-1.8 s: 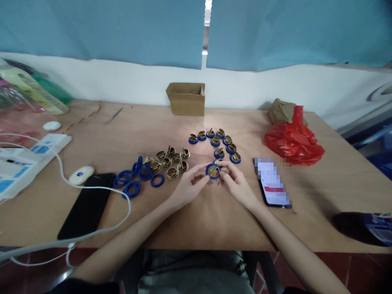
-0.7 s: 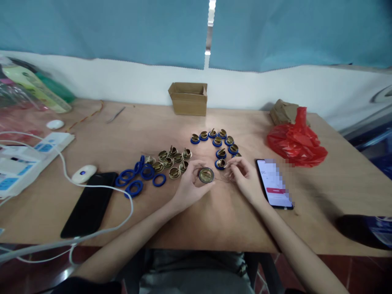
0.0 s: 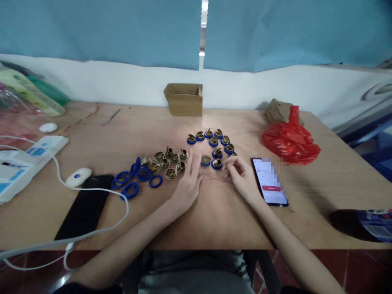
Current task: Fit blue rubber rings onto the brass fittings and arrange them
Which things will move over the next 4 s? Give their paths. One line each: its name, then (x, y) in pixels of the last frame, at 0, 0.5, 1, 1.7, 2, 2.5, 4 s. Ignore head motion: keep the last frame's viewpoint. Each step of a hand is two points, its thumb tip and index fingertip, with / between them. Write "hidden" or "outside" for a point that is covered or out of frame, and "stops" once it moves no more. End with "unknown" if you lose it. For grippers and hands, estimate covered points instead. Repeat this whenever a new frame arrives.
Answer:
brass fitting with blue ring: (206, 161) (199, 141) stops
brass fitting: (171, 173) (171, 173) (179, 174) (190, 175) (211, 187) (201, 173) (202, 175)
left hand: (201, 176)/(202, 155) (213, 194)/(221, 194) (180, 166)/(170, 163) (195, 176)/(195, 176) (212, 182)/(217, 183) (202, 168)/(206, 170) (202, 169)/(207, 175)
right hand: (227, 163)/(226, 164) (220, 175)/(217, 178) (223, 172)/(220, 174) (227, 172)/(229, 170) (222, 175)/(228, 174) (221, 174)/(225, 177) (213, 172)/(217, 176)

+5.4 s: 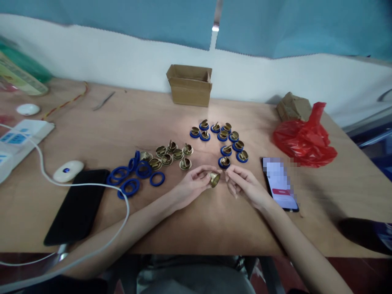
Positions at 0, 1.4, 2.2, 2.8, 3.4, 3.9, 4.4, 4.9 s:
left hand: (212, 176)/(215, 171) (214, 179)/(213, 173) (215, 181)/(211, 178) (212, 174)/(216, 172) (213, 174)/(217, 173) (215, 177)/(216, 169) (220, 186)/(217, 176) (220, 189)/(215, 176)
right hand: (227, 171)/(228, 182) (219, 179)/(225, 186) (219, 181)/(226, 188) (221, 178)/(225, 177) (217, 189)/(217, 191) (219, 182)/(218, 183) (223, 173)/(222, 175) (220, 175)/(221, 179)

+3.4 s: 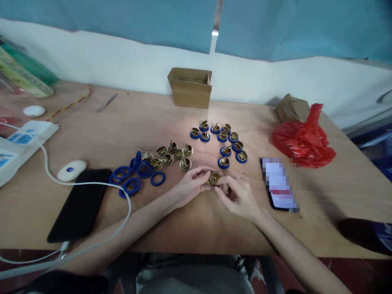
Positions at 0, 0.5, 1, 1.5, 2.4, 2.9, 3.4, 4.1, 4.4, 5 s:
brass fitting: (214, 179) (214, 174) (213, 178) (212, 180) (211, 185) (209, 186) (210, 185) (213, 177) stops
blue rubber ring: (158, 179) (158, 179) (158, 179) (158, 179) (158, 180) (164, 183) (211, 187) (215, 179) stops
left hand: (212, 174)/(216, 173) (214, 177)/(216, 169) (220, 185)/(216, 176) (220, 189)/(214, 176) (167, 186)/(160, 179) (166, 188)/(167, 186) (210, 189)/(212, 177) (212, 177)/(213, 177) (208, 177)/(212, 176) (210, 179)/(213, 179)
right hand: (216, 189)/(216, 191) (219, 182)/(217, 183) (222, 173)/(221, 175) (220, 175)/(221, 179) (214, 182)/(216, 188) (216, 180)/(217, 185) (224, 172)/(225, 182) (222, 180)/(217, 182) (221, 177)/(219, 174) (218, 177)/(215, 178)

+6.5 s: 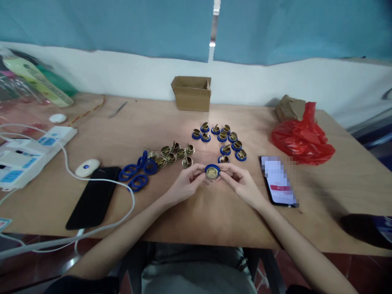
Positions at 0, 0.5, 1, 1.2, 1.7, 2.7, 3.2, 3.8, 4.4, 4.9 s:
brass fitting: (212, 172) (212, 178) (208, 175) (209, 177) (207, 175) (205, 176) (208, 179) (210, 143) stops
blue rubber ring: (212, 171) (211, 174) (208, 176) (209, 178) (207, 176) (207, 176) (208, 180) (210, 144) stops
brass fitting: (187, 163) (187, 163) (187, 163) (187, 163) (187, 163) (187, 163) (187, 163) (187, 163) (202, 176) (208, 182)
left hand: (209, 175)/(211, 172) (211, 178)/(213, 173) (213, 185)/(213, 170) (214, 188)/(211, 173) (211, 185)/(210, 169) (207, 182)/(209, 170) (209, 186)/(205, 184) (206, 181)/(209, 168) (204, 178)/(209, 170) (211, 187)/(213, 178)
right hand: (218, 174)/(212, 169) (218, 176)/(212, 173) (218, 176)/(217, 171) (217, 178)/(215, 173) (217, 181)/(212, 181) (227, 173)/(222, 173) (232, 169)/(227, 171) (233, 168)/(227, 170) (245, 163)/(240, 163) (240, 171)/(240, 172)

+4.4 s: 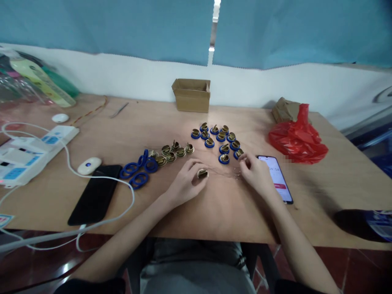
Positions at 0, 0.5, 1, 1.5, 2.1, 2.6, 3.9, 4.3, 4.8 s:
brass fitting: (202, 173) (208, 179) (205, 170) (206, 171) (206, 171) (205, 170) (209, 178) stops
left hand: (204, 176)/(208, 168) (211, 184)/(212, 176) (205, 169)/(208, 164) (206, 170)/(209, 168) (205, 169)/(208, 167) (203, 168)/(205, 166) (211, 174)/(209, 181) (209, 173)/(211, 179) (207, 175)/(213, 176)
right hand: (243, 162)/(238, 161) (239, 170)/(239, 171) (237, 168)/(239, 171) (233, 173)/(235, 171) (232, 173)/(233, 170) (226, 169)/(227, 173) (214, 180)/(217, 179) (211, 183)/(216, 183) (210, 188)/(207, 190)

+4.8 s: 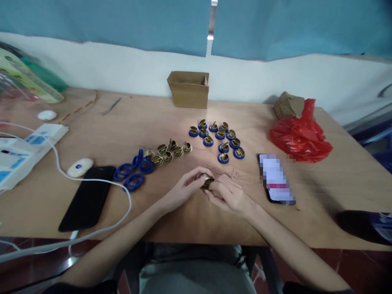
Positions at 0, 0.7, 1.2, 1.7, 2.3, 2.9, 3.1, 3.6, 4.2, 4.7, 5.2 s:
brass fitting: (208, 182) (207, 181) (207, 181) (206, 176) (208, 179) (207, 178) (206, 181) (209, 176) (215, 168) (211, 171) (219, 177)
blue rubber ring: (147, 167) (147, 167) (147, 167) (147, 167) (147, 167) (147, 167) (147, 167) (147, 167) (147, 167) (146, 169) (209, 170)
left hand: (207, 178)/(212, 178) (207, 183)/(211, 180) (208, 182)/(213, 179) (206, 177)/(210, 169) (208, 179)/(212, 174) (213, 185)/(212, 178) (214, 188)/(212, 178) (208, 184)/(210, 170) (194, 175)/(195, 162) (153, 169)/(144, 163) (212, 176)/(207, 172)
right hand: (210, 191)/(206, 193) (211, 190)/(205, 193) (212, 189)/(215, 199) (216, 177)/(220, 179) (215, 179)/(218, 179) (214, 182)/(215, 182) (219, 178)/(218, 177) (216, 175)/(218, 171) (213, 171)/(211, 167) (208, 180)/(208, 170) (206, 186)/(207, 172)

